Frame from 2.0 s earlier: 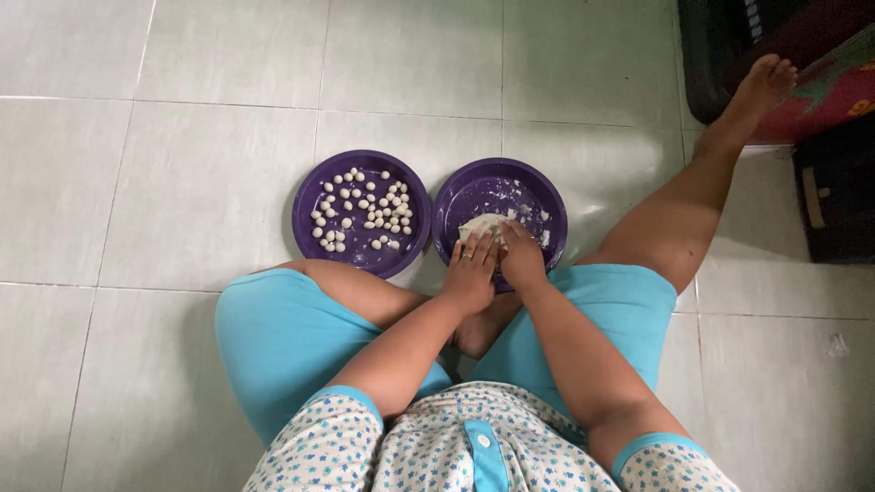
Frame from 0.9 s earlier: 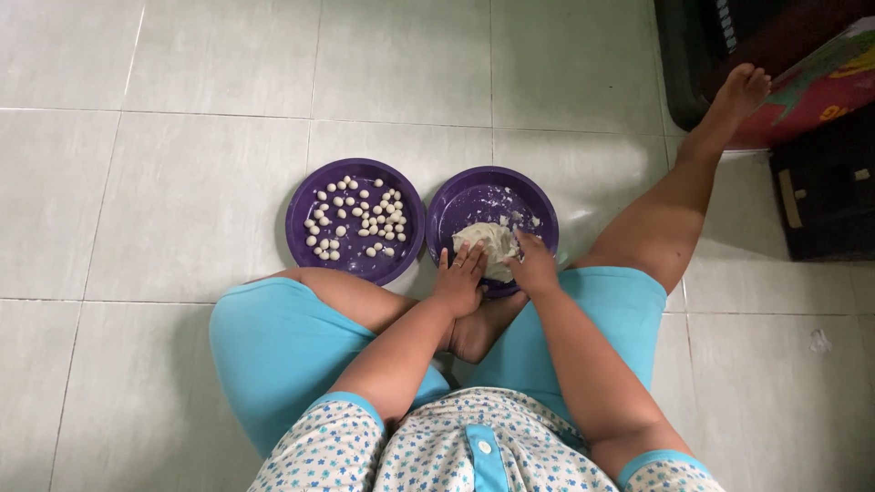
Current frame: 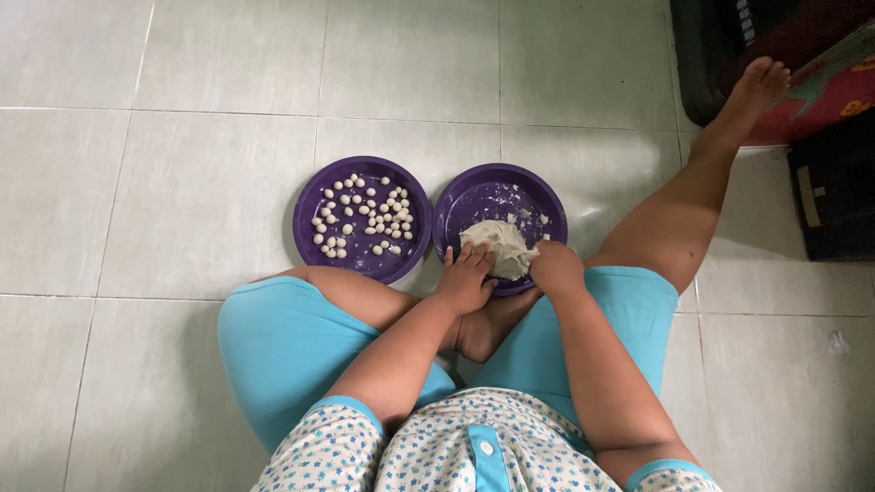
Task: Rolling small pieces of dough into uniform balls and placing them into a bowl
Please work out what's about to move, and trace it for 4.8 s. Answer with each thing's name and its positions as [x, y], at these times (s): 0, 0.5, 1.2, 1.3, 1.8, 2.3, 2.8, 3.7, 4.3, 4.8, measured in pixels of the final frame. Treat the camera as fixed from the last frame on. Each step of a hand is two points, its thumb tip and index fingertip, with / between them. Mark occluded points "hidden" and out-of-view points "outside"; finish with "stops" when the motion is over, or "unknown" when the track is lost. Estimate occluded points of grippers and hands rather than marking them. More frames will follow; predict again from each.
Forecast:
small white dough ball: [533, 253] [520, 266] [503, 247] [504, 252] [523, 245] [520, 248] [517, 243] hidden hidden hidden
left hand: [495, 281]/[492, 254] [505, 278]/[513, 250] [502, 252]/[499, 235] [501, 254]/[498, 251] [503, 261]/[495, 248] [485, 272]/[489, 256] [481, 228]/[481, 216] [453, 221]/[507, 214] [447, 231]/[493, 214] [464, 252]/[495, 213]
right hand: [536, 252]/[541, 248] [518, 265]/[521, 269] [518, 249]/[509, 257] [517, 248]/[511, 259] [520, 246]/[527, 241] [521, 246]/[524, 241] [513, 248]/[517, 236] [521, 230]/[521, 210] [482, 257]/[483, 214] [505, 254]/[508, 218]

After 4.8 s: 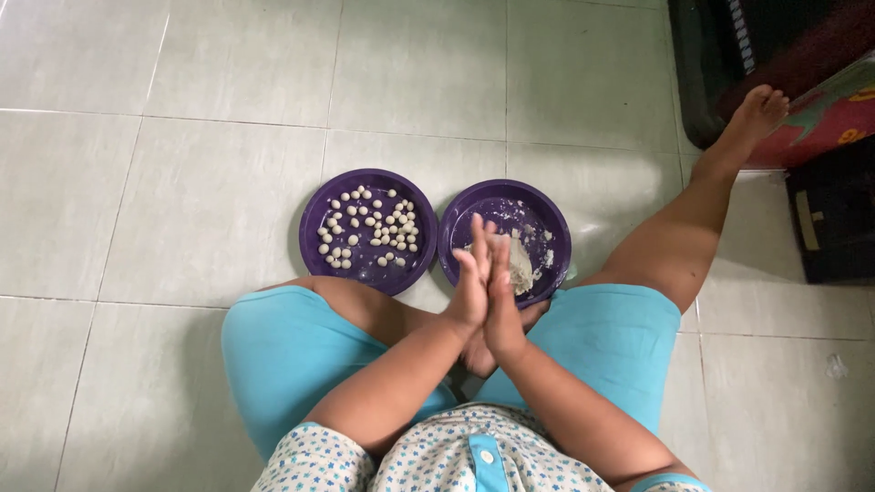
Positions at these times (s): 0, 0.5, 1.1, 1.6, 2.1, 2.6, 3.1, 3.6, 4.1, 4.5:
left hand: [470, 264]/[500, 228] [471, 265]/[492, 211] [450, 255]/[474, 217] [472, 284]/[499, 223] [487, 290]/[512, 236] [498, 285]/[510, 240] [502, 273]/[512, 233] [492, 282]/[506, 247] [464, 263]/[481, 222] [449, 261]/[479, 216]
right hand: [508, 268]/[512, 233] [527, 248]/[526, 214] [523, 260]/[516, 227] [536, 263]/[517, 236] [541, 254]/[546, 228] [548, 248]/[521, 214] [553, 252]/[544, 217] [552, 252]/[534, 213] [529, 256]/[530, 226] unknown

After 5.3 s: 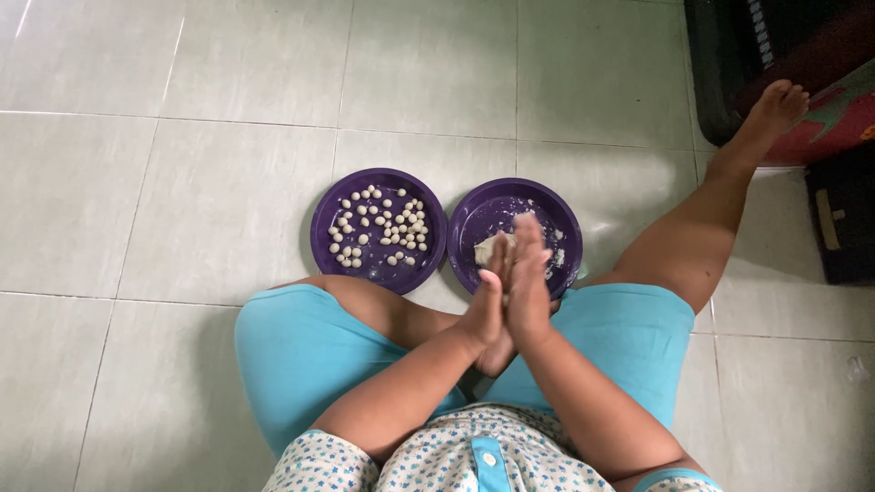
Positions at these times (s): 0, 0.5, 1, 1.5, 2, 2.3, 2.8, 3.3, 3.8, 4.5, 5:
small white dough ball: hidden hidden hidden hidden hidden [492, 292] [487, 277] [478, 271] [438, 274] [392, 278] [392, 278]
left hand: [487, 270]/[505, 226] [470, 253]/[483, 214] [466, 252]/[478, 212] [458, 259]/[482, 215] [451, 259]/[482, 218] [440, 257]/[480, 228] [417, 245]/[482, 227] [408, 237]/[480, 217] [415, 234]/[484, 222] [461, 255]/[469, 244] [503, 264]/[501, 267]
right hand: [551, 254]/[547, 220] [538, 260]/[534, 224] [534, 265]/[529, 228] [535, 272]/[528, 232] [533, 263]/[522, 230] [542, 257]/[518, 225] [533, 246]/[495, 219] [476, 276]/[465, 241] [473, 275]/[469, 261] [430, 253]/[416, 230] [563, 246]/[562, 242]

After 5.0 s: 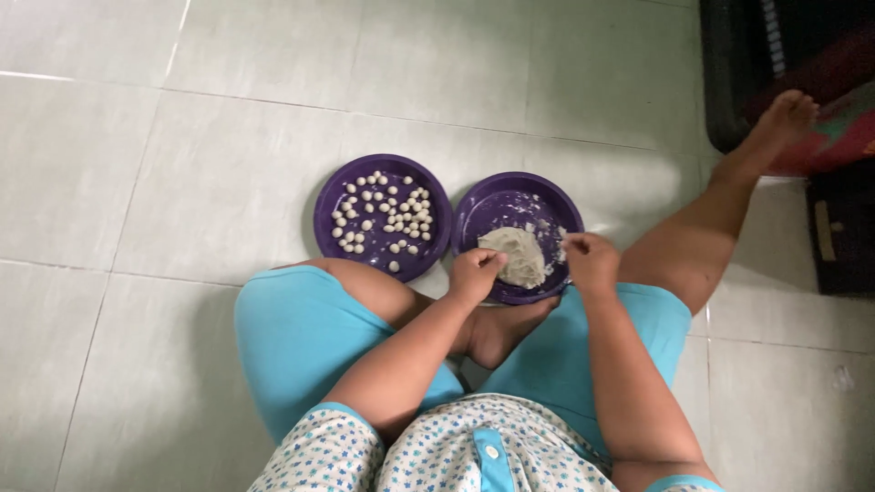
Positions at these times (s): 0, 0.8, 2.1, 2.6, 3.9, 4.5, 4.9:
small white dough ball: hidden hidden hidden [535, 266] [502, 268] hidden hidden
left hand: [505, 256]/[502, 259] [506, 300]/[505, 270] [508, 300]/[508, 268] [510, 294]/[508, 265] [461, 214]/[526, 210] [504, 237]/[536, 225] [520, 247]/[524, 212]
right hand: [566, 241]/[565, 238] [530, 260]/[530, 252] [527, 262]/[530, 263] [535, 267]/[538, 254] [538, 239]/[528, 210] [536, 258]/[532, 191] [550, 256]/[543, 199]

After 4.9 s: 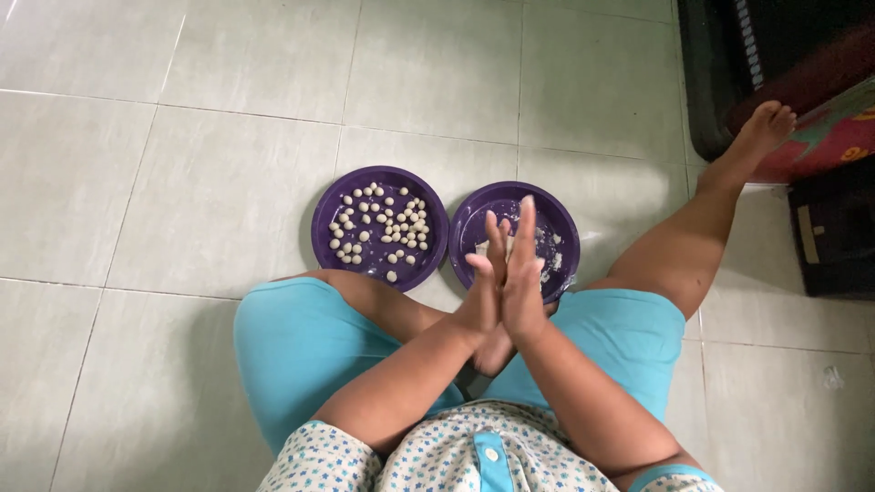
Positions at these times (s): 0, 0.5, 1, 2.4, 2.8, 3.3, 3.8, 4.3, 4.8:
left hand: [509, 256]/[513, 222] [474, 260]/[486, 219] [468, 248]/[479, 211] [453, 265]/[490, 216] [516, 281]/[519, 237] [492, 290]/[504, 241] [465, 286]/[473, 245] [471, 283]/[477, 246] [467, 273]/[470, 238]
right hand: [538, 264]/[530, 209] [541, 269]/[536, 207] [531, 279]/[519, 224] [530, 272]/[530, 232] [546, 271]/[539, 229] [536, 289]/[522, 245] [516, 301]/[497, 255] [522, 303]/[497, 259] [527, 299]/[496, 258]

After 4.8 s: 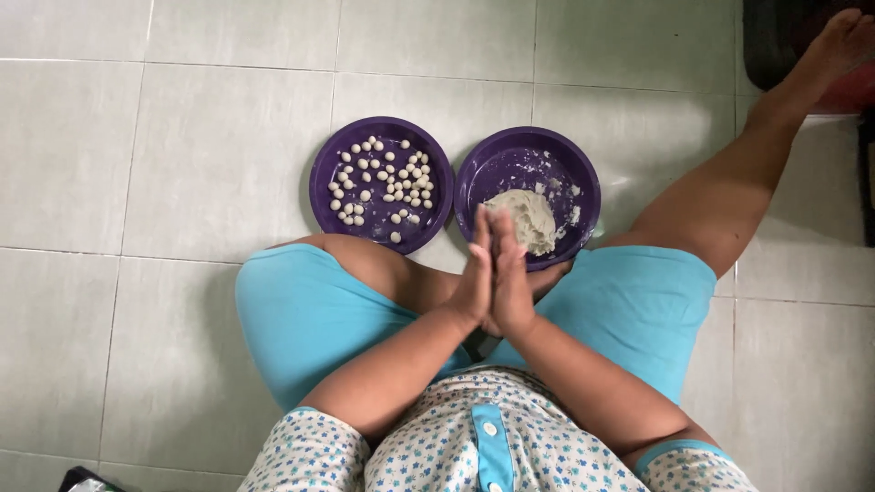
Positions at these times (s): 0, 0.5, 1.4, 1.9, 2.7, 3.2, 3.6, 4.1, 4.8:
small white dough ball: hidden hidden hidden hidden hidden hidden [484, 263] [440, 238] [378, 204]
left hand: [477, 244]/[482, 205] [478, 249]/[488, 210] [456, 227]/[470, 195] [464, 234]/[477, 193] [507, 265]/[526, 212] [498, 258]/[511, 217] [438, 237]/[454, 220] [454, 236]/[440, 231] [506, 244]/[510, 209]
right hand: [549, 266]/[516, 223] [552, 265]/[518, 225] [498, 262]/[490, 229] [498, 258]/[488, 231] [516, 235]/[501, 218] [510, 242]/[493, 229] [490, 239]/[473, 229] [488, 225]/[473, 220] [521, 229]/[527, 198]

